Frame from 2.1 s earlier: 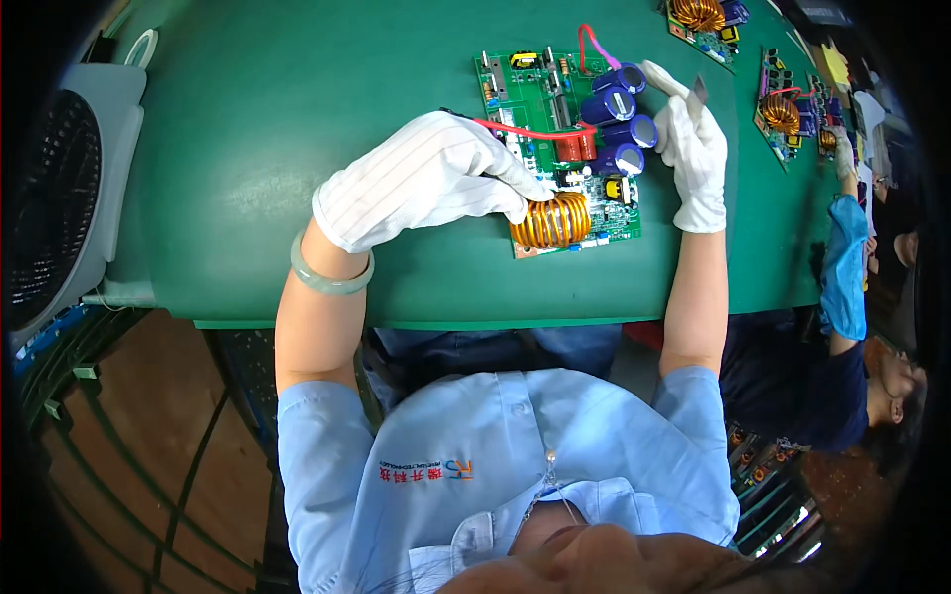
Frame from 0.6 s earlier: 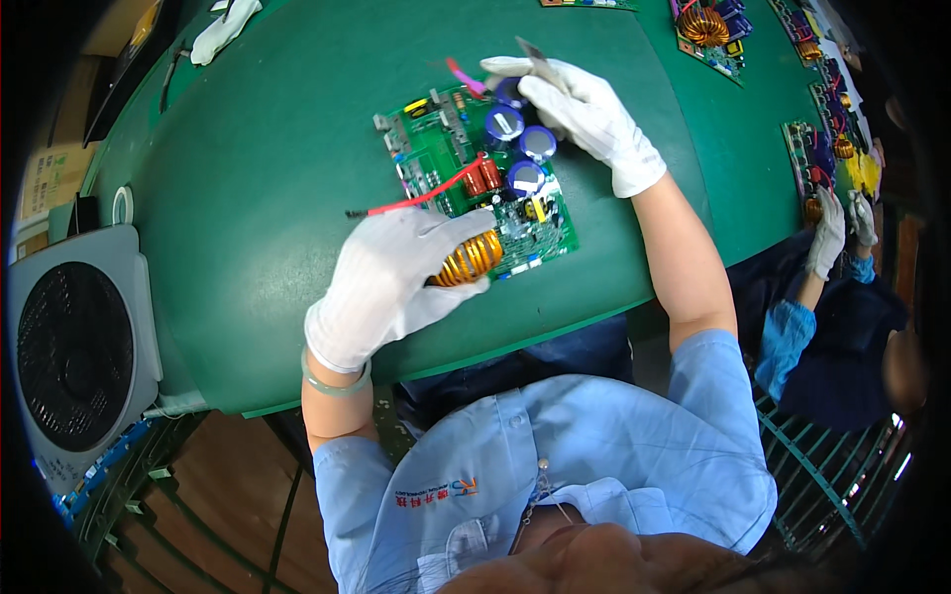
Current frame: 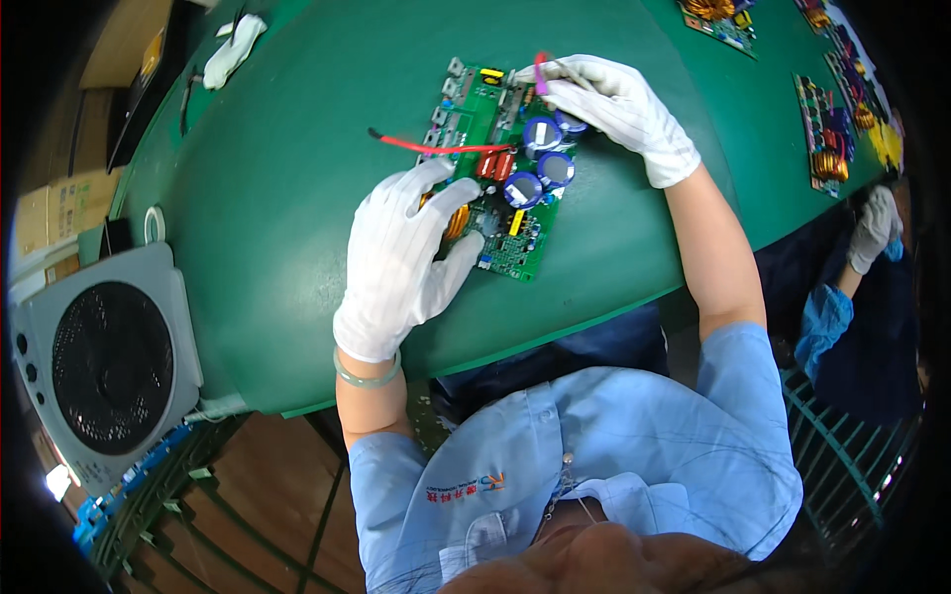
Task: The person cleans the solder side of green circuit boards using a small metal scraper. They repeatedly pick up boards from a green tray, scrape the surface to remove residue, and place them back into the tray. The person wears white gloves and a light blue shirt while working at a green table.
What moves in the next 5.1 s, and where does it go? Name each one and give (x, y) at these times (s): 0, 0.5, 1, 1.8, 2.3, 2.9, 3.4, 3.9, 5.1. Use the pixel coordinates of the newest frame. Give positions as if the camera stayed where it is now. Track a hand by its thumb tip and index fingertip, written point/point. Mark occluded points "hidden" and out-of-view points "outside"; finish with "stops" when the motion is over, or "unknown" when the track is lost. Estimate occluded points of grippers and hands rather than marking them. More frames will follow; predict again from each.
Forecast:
green circuit board with copper coil and blue capacitors: (490, 168) (497, 159) (454, 152) (439, 135) (431, 139) (430, 138) (426, 148) (421, 163) (428, 164)
small metal scraper with white-wrapped handle: (576, 79) (583, 28) (617, 13) (605, 61) (586, 67) (582, 68) (573, 82) (539, 89) (538, 73)
left hand: (458, 232)/(469, 189) (459, 214)/(425, 175) (414, 180)/(401, 167) (373, 163)/(414, 130) (367, 162)/(403, 136) (357, 169)/(395, 143) (350, 180)/(382, 161) (334, 193)/(359, 173) (337, 190)/(363, 172)
right hand: (547, 95)/(536, 76) (563, 35)/(562, 47) (603, 23)/(579, 22) (584, 85)/(541, 80) (557, 100)/(531, 95) (551, 98)/(529, 98) (549, 102)/(536, 92) (542, 102)/(541, 37) (550, 77)/(541, 37)

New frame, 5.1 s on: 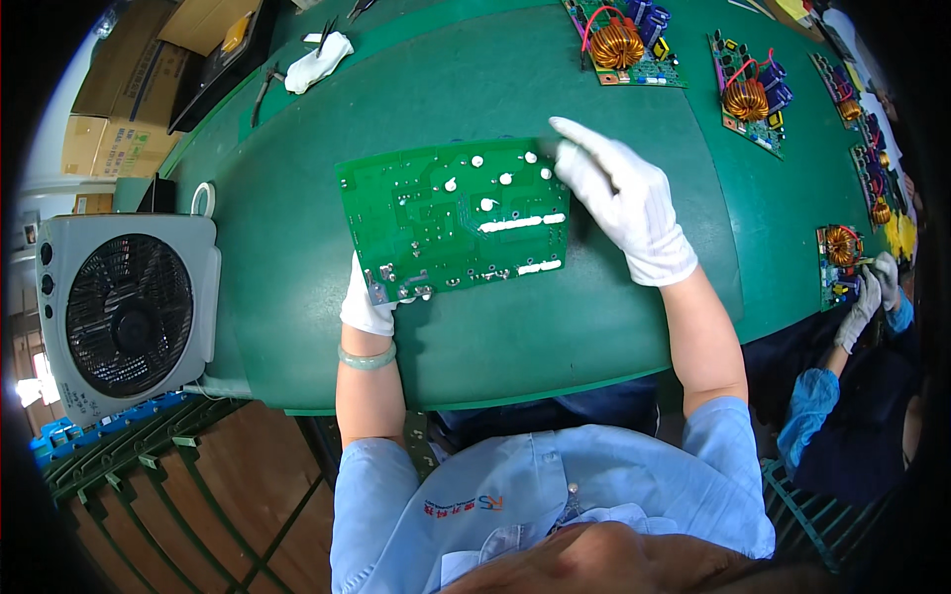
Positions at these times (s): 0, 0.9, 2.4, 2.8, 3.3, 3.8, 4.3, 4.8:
green circuit board with copper coil and blue capacitors: (458, 218) (474, 206) (462, 213) (467, 205) (473, 204) (472, 206) (473, 205) (477, 200)
small metal scraper with white-wrapped handle: (565, 156) (618, 158) (585, 158) (599, 158) (525, 242) (521, 238) (515, 247) (510, 254)
left hand: (373, 224)/(399, 213) (394, 215)/(419, 214) (378, 226)/(407, 228) (388, 218)/(421, 225) (391, 219)/(421, 224) (386, 222)/(418, 224) (378, 223)/(421, 220) (398, 216)/(430, 223)
right hand: (574, 161)/(573, 122) (614, 151)/(617, 126) (584, 168)/(589, 112) (591, 161)/(579, 118) (546, 247)/(514, 220) (535, 247)/(515, 222) (533, 251)/(509, 226) (526, 257)/(503, 230)

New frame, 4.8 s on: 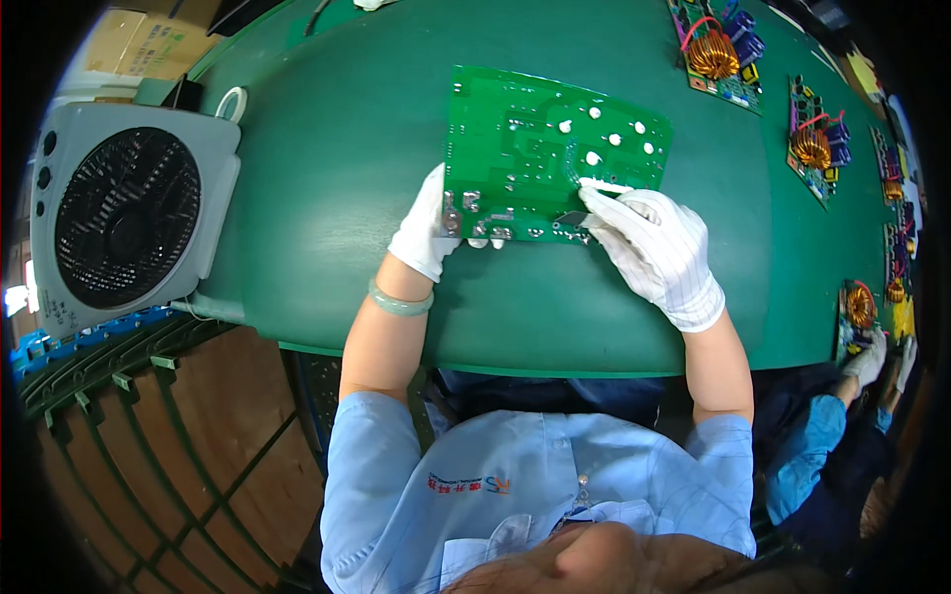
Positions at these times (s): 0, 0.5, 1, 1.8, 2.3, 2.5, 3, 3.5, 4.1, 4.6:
small metal scraper with white-wrapped handle: (587, 221) (617, 197) (605, 110) (506, 157) (499, 154) (500, 158) (584, 126) (693, 146) (684, 145) (678, 151)
left hand: (466, 153)/(495, 170) (478, 154)/(505, 167) (487, 150)/(512, 160) (483, 158)/(514, 151) (483, 160)/(508, 155) (484, 161)/(507, 156) (487, 153)/(512, 155) (458, 155)/(487, 166) (444, 154)/(476, 167) (437, 156)/(476, 165)
right hand: (599, 228)/(590, 195) (628, 210)/(625, 167) (634, 130)/(616, 87) (562, 191)/(513, 135) (568, 187)/(513, 144) (568, 190)/(510, 149) (596, 143)/(580, 92) (691, 148)/(693, 120) (685, 139)/(677, 120) (676, 143)/(669, 124)

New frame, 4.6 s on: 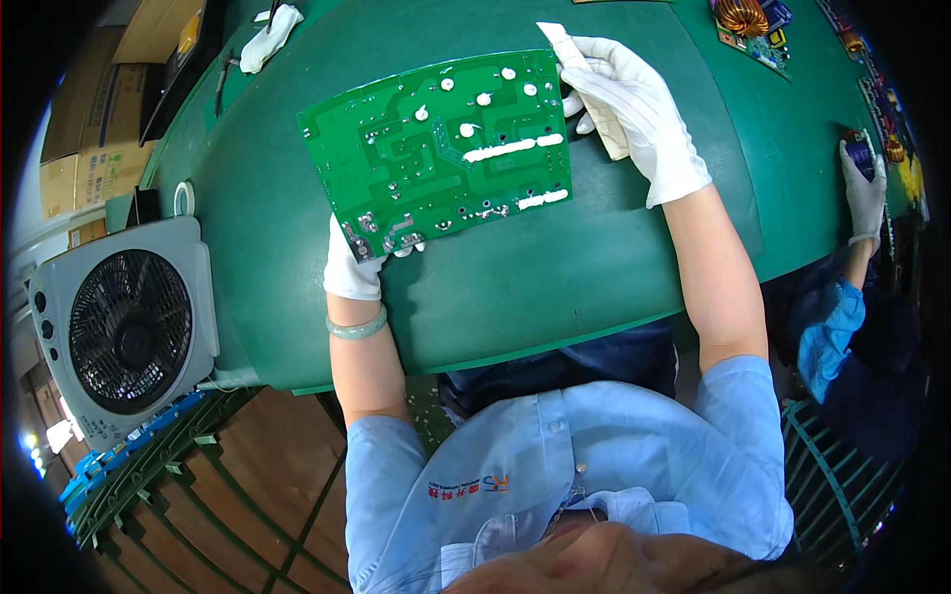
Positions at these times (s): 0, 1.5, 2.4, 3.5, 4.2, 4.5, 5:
green circuit board with copper coil and blue capacitors: (438, 151) (433, 159) (439, 136) (406, 124) (409, 120) (411, 122) (420, 127)
small metal scraper with white-wrapped handle: (580, 74) (572, 62) (579, 54) (601, 67) (507, 260) (509, 278) (509, 277)
left hand: (349, 183)/(390, 175) (350, 192)/(374, 169) (368, 167)/(397, 138) (385, 178)/(377, 152) (348, 162)/(368, 138) (367, 170)/(381, 140) (392, 185)/(397, 155)
right hand: (567, 67)/(561, 50) (564, 60)/(557, 50) (581, 60)/(571, 44) (572, 85)/(566, 59) (528, 276)/(513, 277) (527, 293)/(514, 295) (526, 295)/(513, 293)

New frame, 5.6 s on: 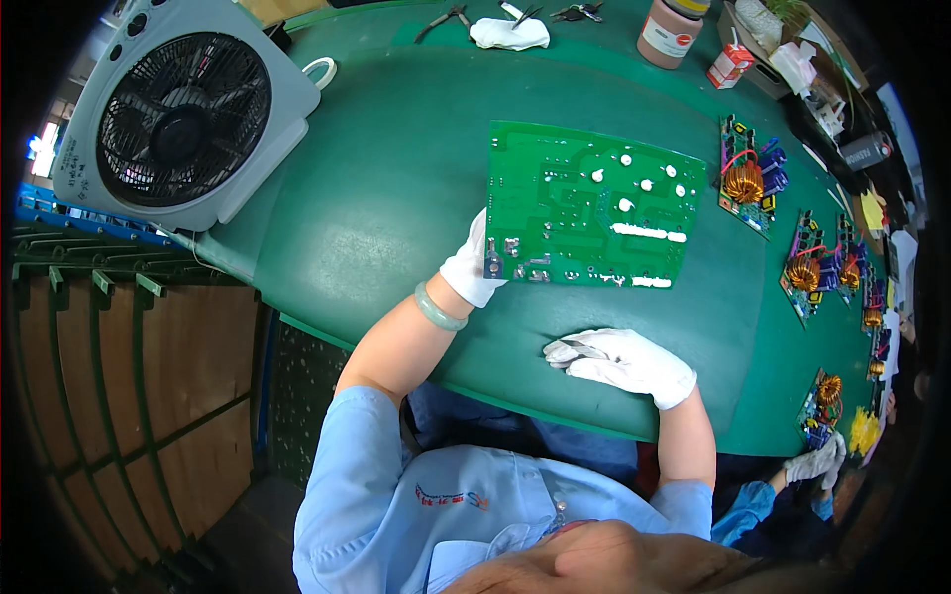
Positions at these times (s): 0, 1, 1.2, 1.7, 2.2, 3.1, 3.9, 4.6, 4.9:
green circuit board with copper coil and blue capacitors: (591, 205) (342, 527) (348, 517) (398, 473) (338, 458) (315, 469) stops
small metal scraper with white-wrapped handle: (572, 352) (662, 340) (660, 329) hidden hidden hidden hidden hidden (751, 240)
left hand: (525, 204)/(551, 192) (377, 528)/(355, 529) (362, 553)/(358, 536) (385, 483)/(383, 479) (356, 456)/(353, 461) (326, 467)/(317, 480) (388, 418)/(383, 415) (472, 317)/(486, 293) (555, 273)/(552, 260)
right hand: (575, 371)/(558, 359) (654, 357)/(640, 353) (652, 349)/(638, 343) (625, 317)/(619, 297) (529, 270)/(506, 224) (537, 306)/(479, 285) (553, 267)/(522, 238) (699, 250)/(696, 225) (744, 235)/(747, 218)

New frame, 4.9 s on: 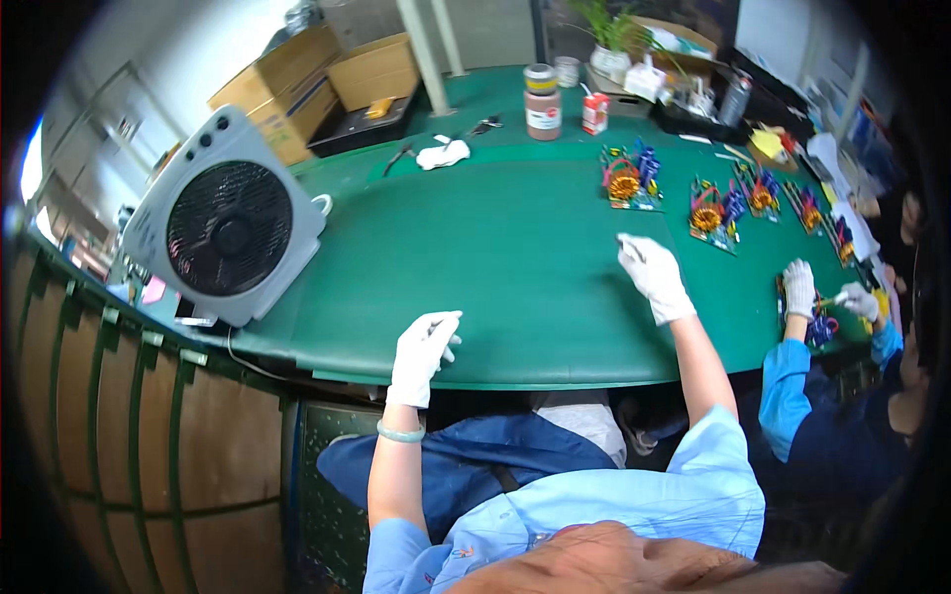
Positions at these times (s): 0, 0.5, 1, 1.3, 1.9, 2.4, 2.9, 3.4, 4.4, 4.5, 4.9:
small metal scraper with white-wrapped handle: (633, 249) (620, 178) (483, 260) (477, 296) (544, 269) (559, 282) (558, 280) (555, 273) (550, 247) (539, 243) (482, 315)
green circuit board with copper coil and blue capacitors: (632, 178) (627, 181) (477, 334) (470, 347) (472, 331) (465, 329) (464, 336) (465, 333) (472, 337) (477, 342) (508, 380)
left hand: (452, 322)/(455, 319) (434, 330)/(442, 326) (451, 352)/(415, 320) (446, 350)/(425, 324) (468, 289)/(466, 266) (434, 368)/(436, 357) (444, 371)/(453, 348) (433, 359)/(431, 327) (447, 342)/(423, 307) (447, 343)/(427, 309) (472, 357)/(457, 331)
right hand: (623, 248)/(622, 235) (620, 194)/(615, 179) (473, 280)/(465, 254) (482, 305)/(475, 293) (535, 287)/(525, 288) (554, 305)/(544, 313) (552, 300)/(548, 314) (546, 284)/(538, 298) (536, 262)/(531, 268) (523, 265)/(522, 268) (482, 337)/(484, 330)

